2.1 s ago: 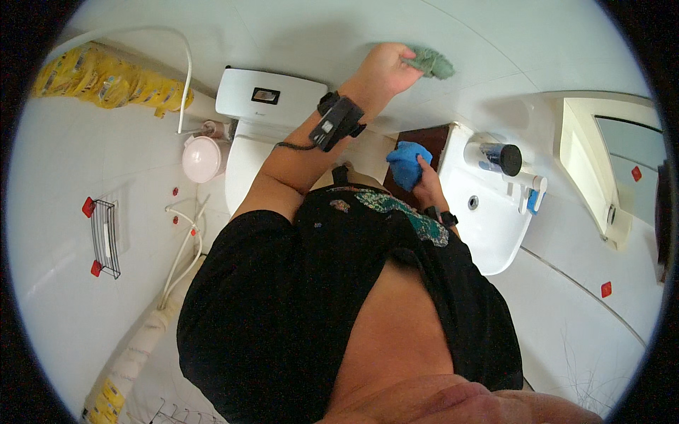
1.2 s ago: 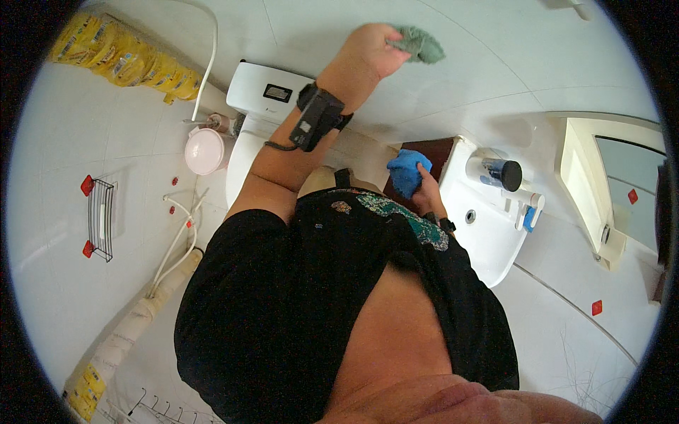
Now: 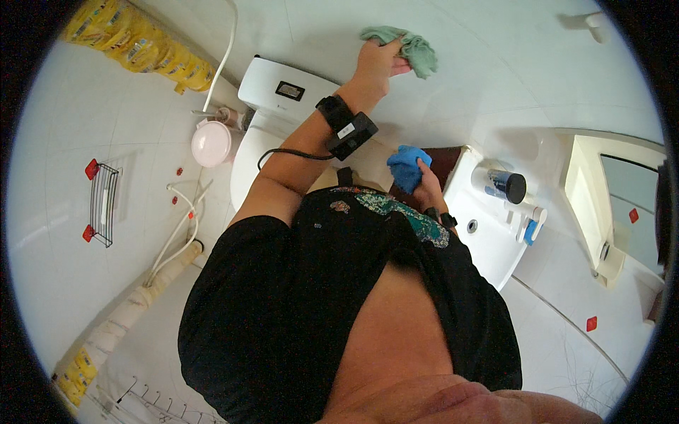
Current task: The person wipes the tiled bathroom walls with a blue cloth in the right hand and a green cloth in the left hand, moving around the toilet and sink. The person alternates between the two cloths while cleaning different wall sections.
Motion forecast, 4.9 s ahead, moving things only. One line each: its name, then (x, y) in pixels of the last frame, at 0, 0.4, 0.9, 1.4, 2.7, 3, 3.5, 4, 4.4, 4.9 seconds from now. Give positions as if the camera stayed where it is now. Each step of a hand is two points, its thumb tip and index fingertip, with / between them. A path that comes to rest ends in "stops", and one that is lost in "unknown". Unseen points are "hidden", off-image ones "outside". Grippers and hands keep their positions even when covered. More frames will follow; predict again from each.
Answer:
green cloth: (408, 48) (406, 55) (412, 43) (345, 30) (377, 84) (330, 66) (345, 77) (399, 100) (375, 83) (441, 120)
blue cloth: (406, 167) (407, 168) (408, 170) (411, 170) (417, 166) (416, 171) (418, 176) (426, 179) (424, 179) (430, 189)
left hand: (402, 38)/(403, 41) (397, 44)/(402, 45) (403, 38)/(408, 39) (356, 34)/(337, 30) (351, 72)/(367, 75) (309, 50)/(317, 50) (356, 93)/(342, 78) (396, 99)/(390, 101) (380, 95)/(377, 90) (442, 125)/(442, 126)
right hand: (419, 158)/(407, 159) (419, 159)/(407, 161) (421, 159)/(408, 159) (422, 160)/(410, 161) (428, 157)/(419, 157) (427, 162)/(418, 162) (431, 168)/(422, 167) (438, 171)/(430, 170) (437, 171)/(429, 170) (443, 183)/(434, 180)

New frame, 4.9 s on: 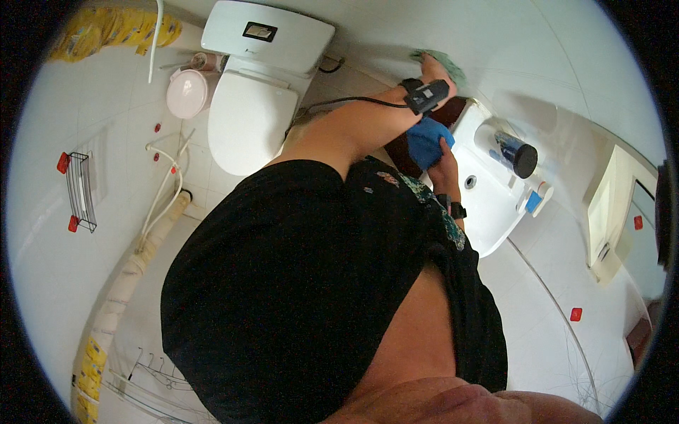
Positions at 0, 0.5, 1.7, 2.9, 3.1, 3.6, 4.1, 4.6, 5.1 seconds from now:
green cloth: (446, 66) (383, 39) (459, 90) (456, 99) (452, 96) (482, 105) (455, 99) (489, 102) (483, 88)
blue cloth: (428, 142) (431, 146) (436, 173) (445, 185) (444, 185) (446, 179) (447, 185) (448, 171) (491, 159)
left hand: (447, 72)/(446, 72) (385, 38)/(381, 34) (462, 96)/(458, 87) (462, 104)/(457, 92) (461, 102)/(454, 91) (493, 109)/(491, 94) (461, 97)/(456, 89) (486, 87)/(494, 87) (474, 55)/(508, 77)
right hand: (443, 137)/(433, 132) (445, 140)/(437, 138) (451, 173)/(442, 169) (460, 188)/(450, 184) (459, 188)/(449, 184) (460, 180)/(451, 177) (462, 189)/(453, 185) (464, 175)/(455, 169) (515, 173)/(503, 151)

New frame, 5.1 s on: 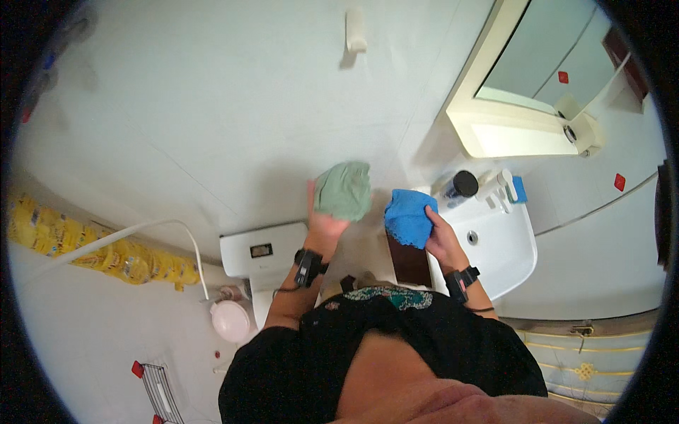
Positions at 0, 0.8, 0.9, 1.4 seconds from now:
green cloth: (344, 191) (266, 251) (266, 250) (267, 243)
blue cloth: (410, 217) (413, 22) outside (398, 97)
left hand: (319, 181)/(349, 168) (247, 247)/(260, 232) (245, 245)/(258, 231) (249, 238)/(262, 226)
right hand: (429, 205)/(413, 203) (381, 60)/(381, 20) (391, 30)/outside (375, 118)/(379, 86)

